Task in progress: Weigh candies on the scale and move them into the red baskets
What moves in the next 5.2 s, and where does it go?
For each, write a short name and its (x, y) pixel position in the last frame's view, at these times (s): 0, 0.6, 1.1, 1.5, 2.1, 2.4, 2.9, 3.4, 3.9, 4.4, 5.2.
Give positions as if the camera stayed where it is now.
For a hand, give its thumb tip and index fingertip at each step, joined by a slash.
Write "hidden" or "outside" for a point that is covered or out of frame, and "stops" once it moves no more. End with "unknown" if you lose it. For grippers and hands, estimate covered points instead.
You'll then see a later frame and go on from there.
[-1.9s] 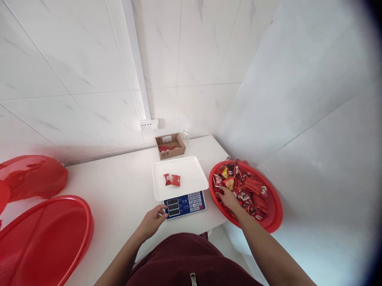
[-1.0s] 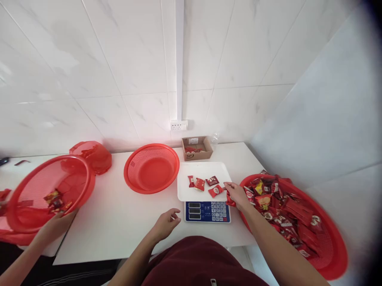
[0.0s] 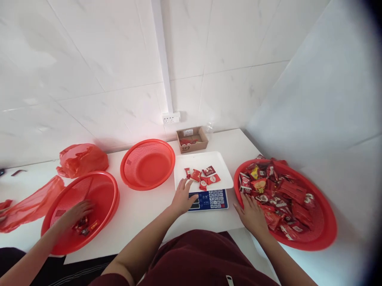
small red and white candy: (187, 172) (187, 172) (187, 172) (186, 165) (184, 166) hidden hidden hidden hidden hidden hidden
dark red candy packet: (208, 171) (208, 171) (208, 171) (208, 171) (208, 171) (208, 171) (208, 171) (210, 168) (205, 175) (186, 172) (156, 167)
red candy with round logo: (204, 184) (204, 184) (204, 184) (206, 175) (198, 180) (196, 180) hidden hidden hidden hidden hidden
red candy with round logo: (213, 179) (213, 179) (213, 179) (213, 179) (213, 179) (213, 179) (213, 179) (213, 180) (206, 179) (183, 171) (153, 161)
left hand: (194, 197)/(191, 183) (219, 183)/(210, 168) (212, 183)/(205, 167) (208, 180)/(202, 168) (199, 172)/(195, 164) (198, 171)/(196, 164) (173, 161)/(170, 155) (220, 186)/(217, 167) (213, 176)/(211, 174) (168, 161)/(163, 158) (198, 185)/(199, 179)
right hand: (237, 206)/(242, 196) (239, 210)/(239, 194) (243, 210)/(239, 194) (241, 210)/(239, 194) (243, 209)/(240, 194) (243, 209)/(240, 194) (243, 210)/(239, 194) (243, 210)/(239, 195) (242, 209)/(238, 194) (256, 203)/(256, 194) (286, 192)/(289, 193)

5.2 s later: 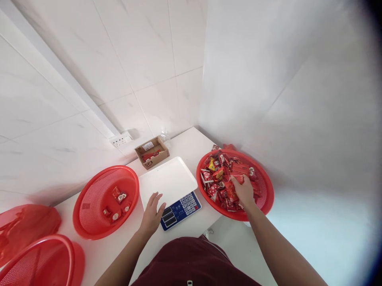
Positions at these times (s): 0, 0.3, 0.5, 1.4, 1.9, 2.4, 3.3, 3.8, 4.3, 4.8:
red rectangular candy packet: (238, 180) (209, 189) (183, 198) (154, 191) stops
red and gold square packet: (230, 191) (202, 199) (181, 206) (142, 186) (141, 197) (156, 190) (157, 194) stops
left hand: (163, 203)/(163, 195) (182, 214)/(181, 203) (188, 211)/(185, 202) (131, 190)/(132, 188) (133, 196)/(132, 199) (143, 189)/(146, 190) (156, 211)/(157, 209) (156, 213)/(157, 213) (157, 213)/(157, 213) (159, 215)/(159, 215)

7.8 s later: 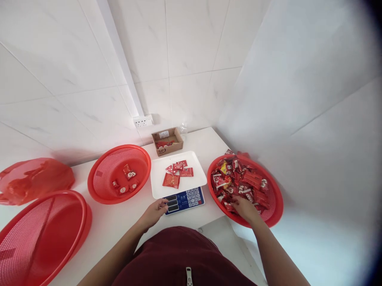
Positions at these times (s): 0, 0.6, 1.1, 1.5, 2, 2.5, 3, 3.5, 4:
red plastic basket: (119, 174) (119, 174) (119, 174) (119, 174) (119, 174) (119, 174) (120, 175) (122, 201) (120, 208)
dark red snack packet: hidden hidden (227, 197) (223, 186) (156, 211) (179, 181) (182, 183) stops
left hand: (170, 208)/(169, 203) (170, 210)/(169, 206) (170, 210)/(170, 205) (172, 208)/(172, 205) (170, 198)/(172, 205) (157, 208)/(157, 210) (107, 199)/(85, 199) (90, 210)/(79, 209) (86, 220)/(78, 219)
right hand: (233, 202)/(230, 200) (236, 201)/(232, 195) (229, 196)/(228, 199) (221, 185)/(220, 188) (169, 201)/(170, 202) (185, 186)/(186, 182) (206, 195)/(207, 185) stops

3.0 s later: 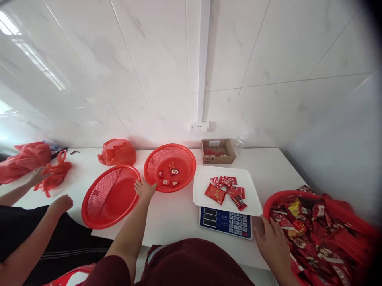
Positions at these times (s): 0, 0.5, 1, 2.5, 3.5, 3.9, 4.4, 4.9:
red plastic basket: (170, 168) (166, 190) (166, 195) (116, 218) stops
red plastic basket: (111, 196) (111, 196) (111, 196) (164, 162) (170, 170) stops
red and gold square packet: (215, 194) (215, 194) (215, 194) (215, 194) (230, 187) (185, 165) (161, 181) (161, 181)
bunch of red patterned candies: (219, 183) (219, 183) (219, 183) (219, 183) (228, 178) (186, 175) (169, 169) (169, 169)
long red candy packet: (238, 192) (238, 192) (238, 192) (233, 193) (236, 181) (229, 177) (229, 177) (224, 180)
dark red snack packet: (239, 202) (239, 202) (239, 202) (239, 202) (239, 202) (239, 202) (231, 189) (226, 181)
left hand: (155, 183)/(142, 176) (143, 186)/(136, 182) (139, 192)/(134, 189) (178, 188)/(178, 180) (179, 201)/(182, 193) (177, 201)/(181, 193) stops
right hand: (257, 227)/(261, 216) (256, 228)/(259, 217) (256, 228)/(259, 217) (226, 195)/(235, 186) (229, 177)/(233, 179) (189, 163)/(189, 158) (232, 191)/(240, 182) (221, 183)/(219, 180)

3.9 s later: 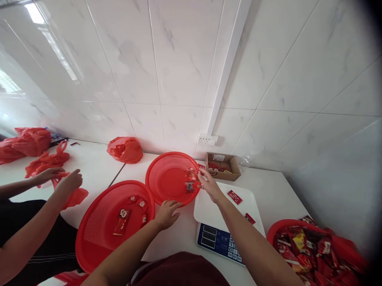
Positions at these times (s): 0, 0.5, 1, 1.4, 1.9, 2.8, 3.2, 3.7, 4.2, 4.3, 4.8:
red and gold square packet: (190, 176) (161, 187) stops
bunch of red patterned candies: (189, 186) (171, 176) stops
long red candy packet: (235, 196) (235, 196) (228, 197) (230, 197) (186, 187) hidden hidden hidden hidden hidden hidden
dark red snack packet: (250, 218) (238, 206) (231, 199) (231, 199) (180, 193) stops
red and yellow candy packet: hidden hidden hidden hidden hidden outside (302, 278) (263, 251) (223, 204) stops
red and white patterned candy: hidden hidden hidden hidden hidden hidden outside (281, 275) (232, 217) stops
small red candy packet: hidden hidden hidden hidden hidden hidden hidden (265, 240) (236, 203) stops
left hand: (178, 213)/(183, 205) (176, 211)/(181, 205) (176, 212)/(181, 205) (176, 211)/(181, 204) (177, 206)/(180, 201) (237, 251)/(239, 250) outside/(299, 270) (267, 242)/(261, 240) (228, 217)/(213, 207) (230, 227)/(221, 219) (243, 244)/(243, 239)
right hand: (197, 175)/(197, 169) (236, 210)/(244, 202) (225, 200)/(222, 197) (223, 189)/(220, 191) (266, 233)/(269, 225) (325, 283)/(316, 273) outside/(299, 260) (283, 251)/(271, 242) (253, 206)/(249, 200) (253, 211)/(249, 205) (313, 278)/(306, 270)

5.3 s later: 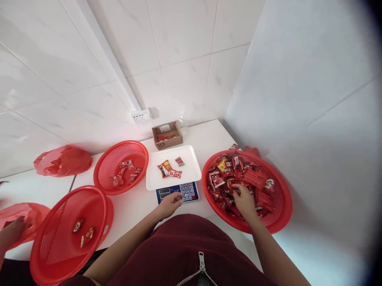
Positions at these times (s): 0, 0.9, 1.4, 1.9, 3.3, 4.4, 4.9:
dark shiny wrapped candy: (234, 188) (193, 199) (130, 181) (138, 181) (164, 168) stops
dark red wrapped candy: hidden hidden hidden hidden hidden (232, 184) (195, 194)
left hand: (182, 201)/(184, 197) (191, 181)/(196, 183) (117, 182)/(129, 177) (136, 175)/(141, 175) (178, 173)/(176, 163) (180, 190)/(178, 179) (196, 191)/(196, 191)
right hand: (234, 191)/(230, 185) (193, 199)/(189, 185) unknown

